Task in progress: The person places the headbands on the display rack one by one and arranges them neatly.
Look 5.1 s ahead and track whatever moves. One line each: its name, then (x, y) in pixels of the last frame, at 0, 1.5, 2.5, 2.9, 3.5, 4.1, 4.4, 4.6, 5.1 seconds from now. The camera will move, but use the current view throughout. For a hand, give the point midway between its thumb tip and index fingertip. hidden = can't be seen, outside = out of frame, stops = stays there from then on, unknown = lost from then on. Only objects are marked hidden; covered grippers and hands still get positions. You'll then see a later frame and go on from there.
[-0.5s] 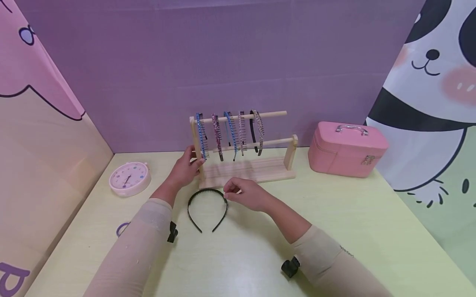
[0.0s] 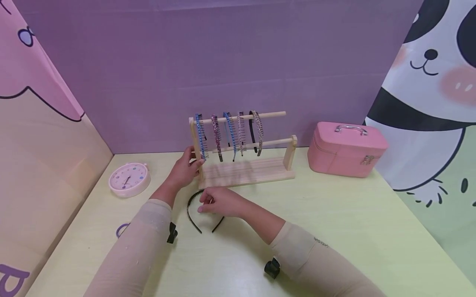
black jeweled headband: (206, 204) (224, 200) (280, 170) (302, 149) (309, 119) (273, 112) (268, 120) (266, 121) hidden
right hand: (211, 204) (220, 210) (290, 166) (316, 150) (320, 130) (288, 131) (283, 137) (283, 138) unknown

